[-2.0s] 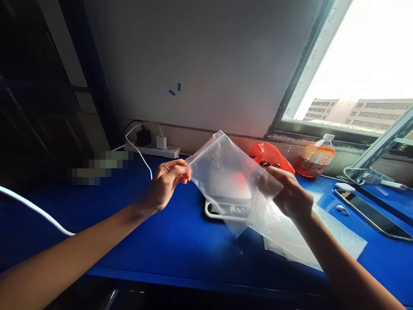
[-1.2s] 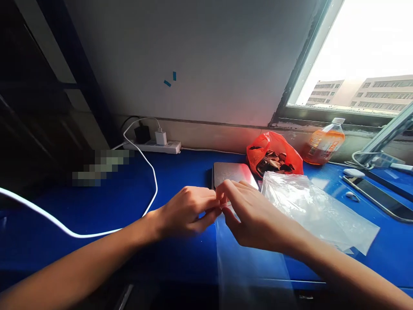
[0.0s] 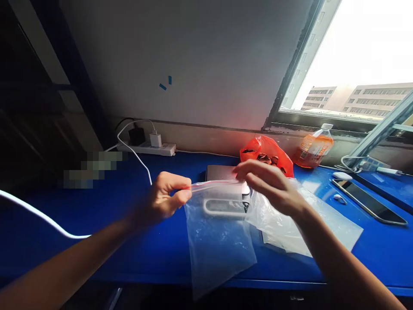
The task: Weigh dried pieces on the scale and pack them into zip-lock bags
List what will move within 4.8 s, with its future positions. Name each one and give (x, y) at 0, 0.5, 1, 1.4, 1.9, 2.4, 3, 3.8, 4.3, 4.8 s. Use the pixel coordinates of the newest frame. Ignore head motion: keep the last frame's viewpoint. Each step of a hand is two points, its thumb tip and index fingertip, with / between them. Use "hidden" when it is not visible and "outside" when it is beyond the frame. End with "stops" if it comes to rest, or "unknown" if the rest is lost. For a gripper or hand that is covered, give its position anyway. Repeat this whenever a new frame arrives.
clear zip-lock bag: (219, 232) (224, 229) (221, 242) (221, 248) (210, 256) (215, 238) (223, 236) (226, 243) (225, 244) (225, 247)
left hand: (186, 191)/(174, 207) (196, 187)/(196, 194) (203, 194)/(203, 198) (204, 197)/(204, 202) (206, 201)/(207, 204) (201, 192)/(202, 197) (196, 191)/(194, 199) (200, 199)/(196, 205) (202, 201)/(197, 207) (203, 203)/(198, 210)
right hand: (247, 175)/(240, 170) (238, 181)/(236, 187) (223, 192)/(221, 194) (220, 191)/(221, 196) (215, 198)/(216, 204) (224, 186)/(228, 191) (254, 165)/(250, 168) (263, 160)/(262, 161) (267, 158)/(261, 156) (268, 160)/(263, 158)

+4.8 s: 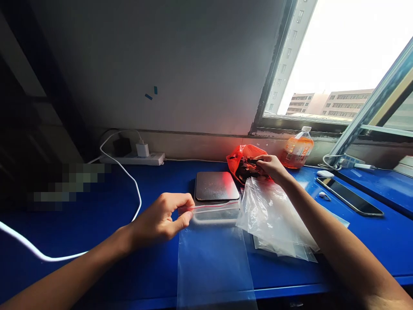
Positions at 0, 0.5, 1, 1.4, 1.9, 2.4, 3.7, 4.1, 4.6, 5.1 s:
red plastic bag of dried pieces: (249, 165) (249, 165) (250, 165) (250, 165) (249, 165) (249, 165) (255, 165) (254, 156) (256, 163) (257, 163)
left hand: (191, 214)/(185, 222) (190, 217)/(186, 224) (189, 218)/(185, 225) (190, 218)/(187, 224) (191, 217)/(188, 224) (191, 216)/(188, 221) (242, 158)/(240, 157) (249, 137)/(245, 138) (247, 148)/(248, 150) (244, 150)/(240, 152)

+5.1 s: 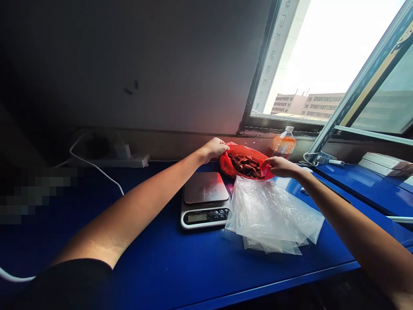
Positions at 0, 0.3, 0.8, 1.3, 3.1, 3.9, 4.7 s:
red plastic bag of dried pieces: (246, 164) (246, 164) (259, 168) (260, 166) (259, 167) (258, 167) (249, 163)
left hand: (233, 151)/(229, 153) (235, 153)/(229, 156) (256, 152)/(264, 144) (276, 158)/(272, 155) (269, 164)/(270, 159) (264, 159)/(264, 154) (251, 143)/(249, 140)
right hand: (272, 172)/(261, 170) (263, 170)/(262, 165) (281, 160)/(276, 160) (283, 159)/(281, 160) (279, 165)/(283, 161) (276, 171)/(271, 166) (274, 172)/(269, 167)

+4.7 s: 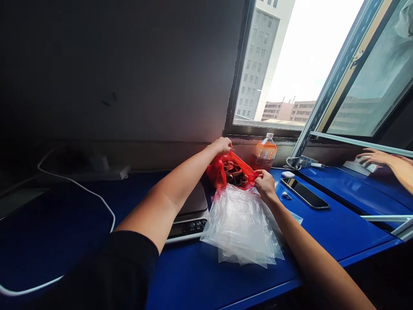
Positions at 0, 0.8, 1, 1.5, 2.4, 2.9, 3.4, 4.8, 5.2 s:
left hand: (234, 151)/(232, 148) (227, 173)/(223, 172) (226, 169)/(223, 168) (210, 158)/(209, 152) (216, 171)/(212, 167) unknown
right hand: (256, 179)/(253, 174) (236, 156)/(233, 156) (241, 156)/(238, 154) (234, 160)/(233, 159) (220, 159)/(219, 158) (221, 157)/(219, 157) (241, 159)/(240, 160) (252, 167)/(249, 164) (245, 176)/(241, 173)

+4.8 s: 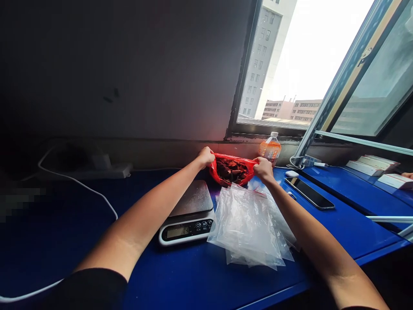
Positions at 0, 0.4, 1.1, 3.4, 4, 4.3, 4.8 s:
dried brown peel piece: hidden hidden hidden hidden (222, 167) (222, 169) (191, 198)
left hand: (219, 160)/(215, 157) (219, 170)/(226, 170) (210, 174)/(213, 179) (217, 162)/(213, 157) (181, 174)/(183, 174) (166, 191)/(170, 188) (182, 201)/(186, 190)
right hand: (256, 166)/(252, 163) (249, 175)/(245, 172) (258, 176)/(253, 178) (222, 170)/(224, 165) (228, 167)/(222, 164) (227, 172)/(224, 164) (206, 204)/(197, 195)

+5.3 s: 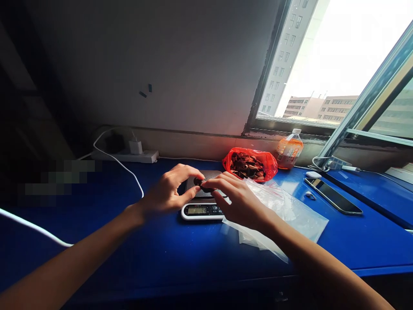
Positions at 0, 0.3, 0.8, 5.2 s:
dried brown peel piece: (203, 184) (203, 184) (208, 175) (205, 182)
left hand: (198, 186)/(204, 180) (195, 187)/(201, 183) (203, 180)/(208, 176) (191, 261)/(199, 258)
right hand: (215, 192)/(203, 191) (222, 186)/(212, 181) (242, 167)/(240, 159) (266, 197)/(260, 188)

